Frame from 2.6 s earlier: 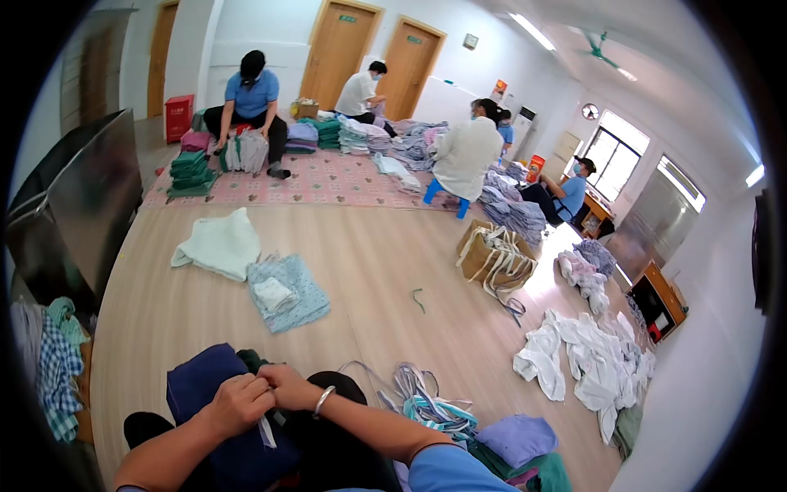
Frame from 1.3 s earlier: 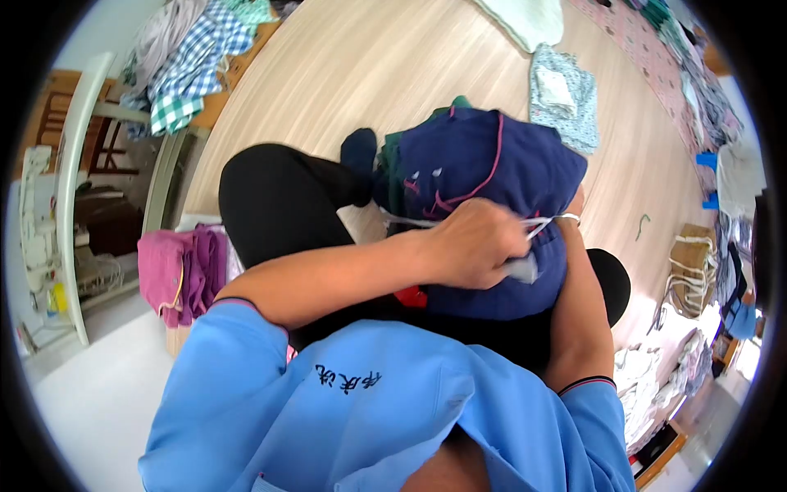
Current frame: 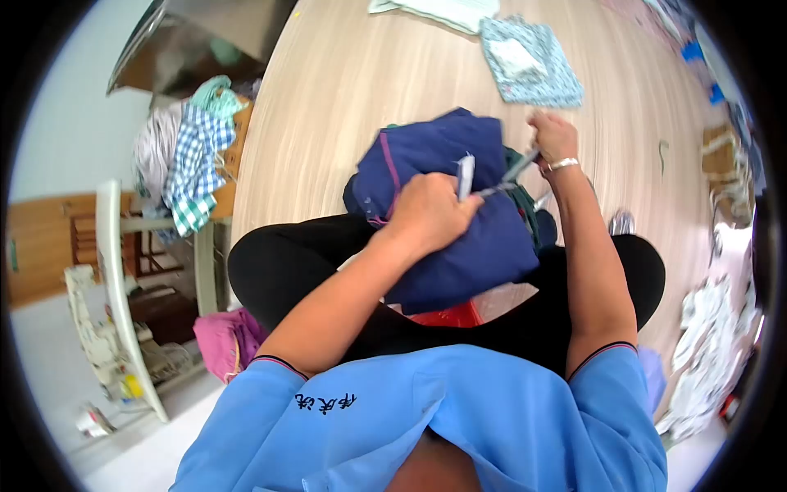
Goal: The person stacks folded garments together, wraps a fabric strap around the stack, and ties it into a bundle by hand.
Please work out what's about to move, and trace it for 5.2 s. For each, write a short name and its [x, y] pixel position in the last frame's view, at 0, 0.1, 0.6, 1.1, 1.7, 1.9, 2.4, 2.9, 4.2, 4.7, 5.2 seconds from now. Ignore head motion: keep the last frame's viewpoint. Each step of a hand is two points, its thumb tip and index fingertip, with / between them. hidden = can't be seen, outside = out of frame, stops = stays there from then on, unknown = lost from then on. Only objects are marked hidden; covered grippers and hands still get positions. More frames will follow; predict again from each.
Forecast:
stack of folded navy and green garments: [445, 207] [470, 212] [461, 217] [448, 205] [435, 205] [428, 179] [421, 215] [431, 202] [430, 197] [444, 209] [443, 210]
gray-lavender fabric strap: [487, 191] [502, 190] [489, 188] [482, 173] [494, 232] [470, 222] [441, 251] [439, 251] [511, 202] [518, 183] [532, 183]
left hand: [468, 192]/[444, 199] [475, 194]/[450, 199] [480, 195]/[452, 197] [487, 213]/[461, 204] [487, 281]/[441, 309] [416, 251]/[397, 284] [421, 358]/[401, 379] [384, 272]/[378, 311] [518, 203]/[514, 205] [506, 167]/[501, 167] [519, 202]/[513, 197]
right hand: [516, 99]/[514, 106] [516, 90]/[511, 103] [524, 136]/[510, 143] [495, 129]/[485, 135] [491, 156]/[488, 163] [481, 147]/[479, 156] [504, 147]/[502, 156] [508, 138]/[509, 148] [492, 143]/[489, 152] [544, 162]/[547, 178] [553, 150]/[547, 162]

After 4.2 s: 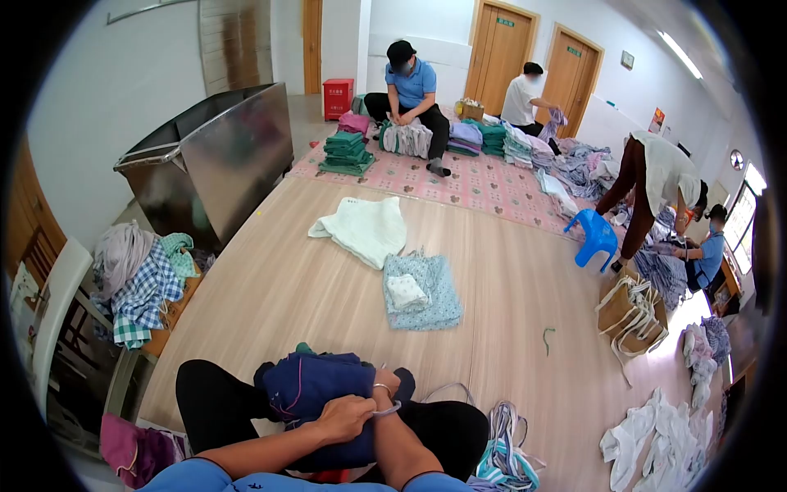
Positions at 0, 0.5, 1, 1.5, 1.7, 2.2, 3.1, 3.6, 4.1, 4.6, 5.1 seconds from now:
stack of folded navy and green garments: [317, 400] [322, 409] [319, 410] [317, 414] [320, 413] [325, 413] [319, 412] stops
gray-lavender fabric strap: [381, 411] [382, 396] [388, 394] [388, 390] [388, 396] [385, 401] [376, 435] [378, 438] stops
left hand: [370, 407]/[368, 409] [368, 384]/[366, 384] [376, 408]/[374, 405] [378, 400]/[372, 397] [376, 404]/[374, 402] [374, 403]/[383, 399] [376, 421]/[373, 420] [375, 422]/[372, 420] [373, 423]/[370, 421] [375, 422]/[371, 419] [376, 417]/[373, 415]
right hand: [379, 367]/[377, 374] [408, 382]/[408, 393] [407, 372]/[400, 381] [374, 394]/[381, 392] [380, 403]/[385, 407] [375, 403]/[369, 396] [375, 412]/[368, 403] [381, 410]/[376, 399] [386, 414]/[379, 407] [379, 412]/[379, 400] [382, 409]/[381, 403]

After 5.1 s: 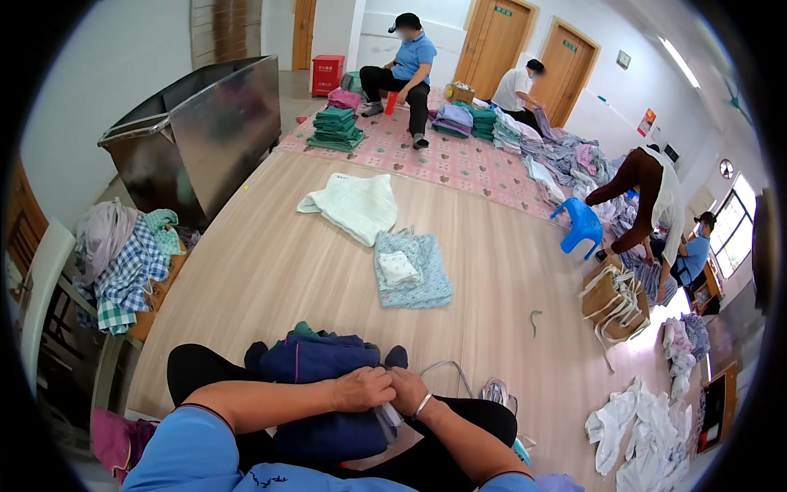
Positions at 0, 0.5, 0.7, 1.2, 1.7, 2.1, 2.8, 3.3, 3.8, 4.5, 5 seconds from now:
stack of folded navy and green garments: [325, 391] [322, 395] [314, 414] [335, 400] [344, 408] [329, 390] [363, 352] [377, 357] [381, 351] [382, 313] [400, 286]
gray-lavender fabric strap: [389, 416] [385, 417] [378, 430] [381, 412] [380, 402] [379, 386] [308, 366] [355, 366] [378, 354] [372, 290] [453, 331]
left hand: [384, 393]/[380, 391] [371, 411]/[365, 410] [381, 419]/[373, 405] [370, 395]/[375, 394] [341, 389]/[346, 378] [346, 437]/[337, 385] [397, 292]/[360, 269] [316, 311]/[316, 316] [278, 369]/[291, 385] [314, 288]/[332, 308] [366, 275]/[341, 265]
right hand: [386, 385]/[385, 379] [379, 380]/[378, 375] [384, 380]/[384, 376] [375, 412]/[386, 419] [412, 381]/[411, 390] [387, 365]/[378, 382] [428, 288]/[416, 303] [437, 307]/[439, 312] [462, 312]/[459, 312] [463, 307]/[450, 317] [471, 293]/[472, 309]

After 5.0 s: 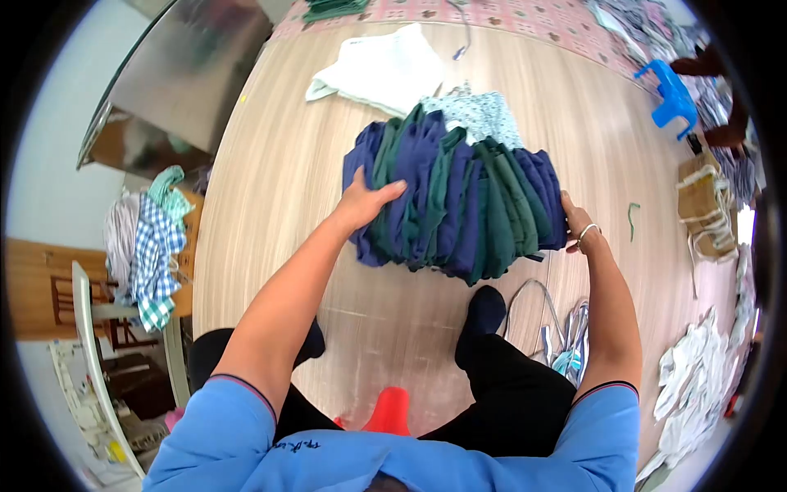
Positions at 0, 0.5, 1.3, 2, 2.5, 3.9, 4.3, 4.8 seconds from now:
stack of folded navy and green garments: [453, 197] [472, 204] [477, 204] [475, 202] [466, 200] [459, 201] [468, 201] [458, 198]
left hand: [394, 190]/[359, 174] [388, 192]/[370, 177] [389, 186]/[379, 178] [393, 190]/[373, 173] [389, 190]/[371, 173] [390, 190]/[363, 172] [442, 218]/[429, 157] [420, 215]/[422, 159]
right hand: [560, 189]/[559, 208] [558, 208]/[555, 203] [551, 204]/[559, 199] [541, 199]/[558, 176] [524, 206]/[546, 172] [500, 228]/[484, 217] [484, 233]/[490, 221] [488, 229]/[479, 223]

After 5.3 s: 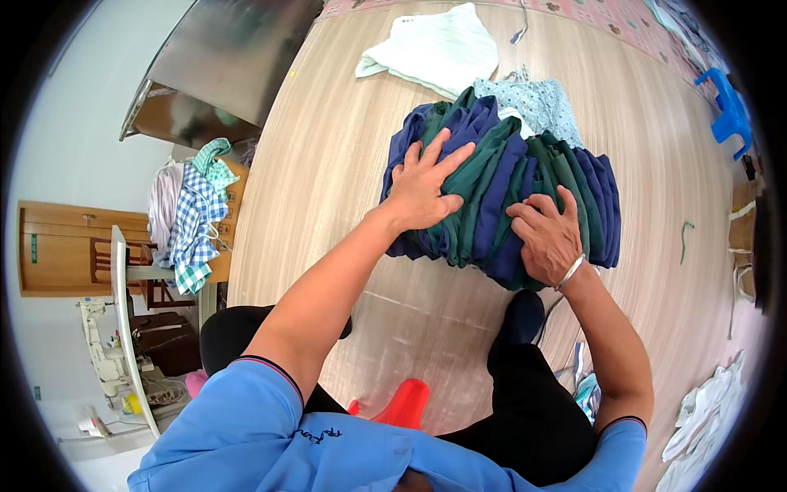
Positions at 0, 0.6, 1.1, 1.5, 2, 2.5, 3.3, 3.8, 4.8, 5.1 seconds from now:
stack of folded navy and green garments: [499, 191] [484, 190] [487, 186] [478, 192] [481, 185] [475, 240] [484, 144] [493, 137] [484, 153] [471, 148]
gray-lavender fabric strap: hidden hidden hidden hidden hidden [421, 168] [482, 197] [455, 166] [467, 211] [474, 200]
left hand: [455, 201]/[473, 147] [448, 204]/[462, 150] [432, 194]/[458, 151] [455, 215]/[436, 142] [449, 128]/[414, 96] [420, 259]/[400, 215] [466, 134]/[438, 103] [465, 109]/[447, 92] [454, 150]/[423, 100] [457, 125]/[432, 86]
right hand: [533, 235]/[515, 220] [510, 234]/[501, 224] [522, 237]/[500, 222] [520, 241]/[495, 222] [512, 241]/[494, 223] [495, 319]/[482, 307] [539, 127]/[516, 109] [545, 119]/[525, 108] [535, 140]/[506, 129] [472, 137]/[501, 126]

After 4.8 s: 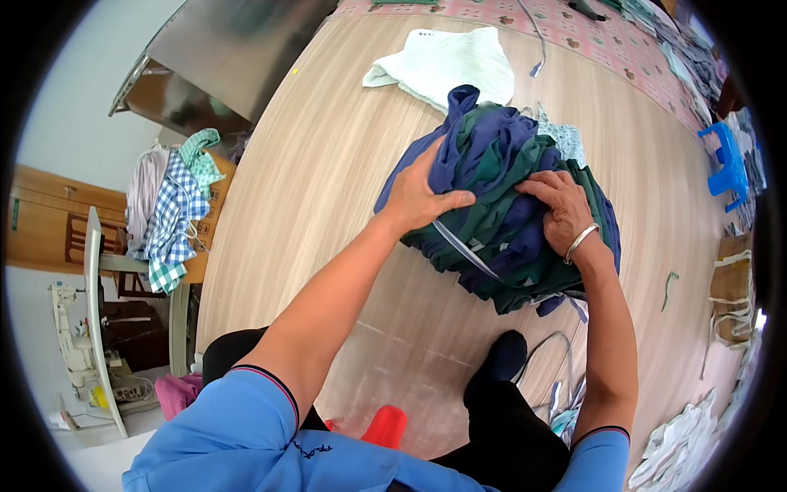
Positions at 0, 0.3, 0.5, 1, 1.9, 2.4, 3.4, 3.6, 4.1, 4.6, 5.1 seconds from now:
stack of folded navy and green garments: [504, 207] [493, 201] [492, 198] [484, 194] [477, 192] [468, 194] [463, 194] [459, 193] [453, 196] [446, 203] [445, 203]
left hand: [476, 201]/[447, 135] [483, 174]/[461, 121] [484, 164]/[467, 116] [476, 149]/[461, 115] [461, 134]/[455, 131] [454, 134]/[451, 132] [439, 163]/[429, 140] [432, 166]/[425, 149] [430, 173]/[423, 153] [421, 206]/[429, 164] [426, 202]/[425, 171]
right hand: [557, 201]/[530, 185] [501, 194]/[528, 182] [495, 177]/[531, 177] [512, 181]/[515, 157] [504, 182]/[499, 161] [499, 184]/[494, 166] [493, 204]/[485, 181] [483, 206]/[476, 179] [478, 212]/[475, 179] [478, 214]/[471, 182] [470, 223]/[466, 195]

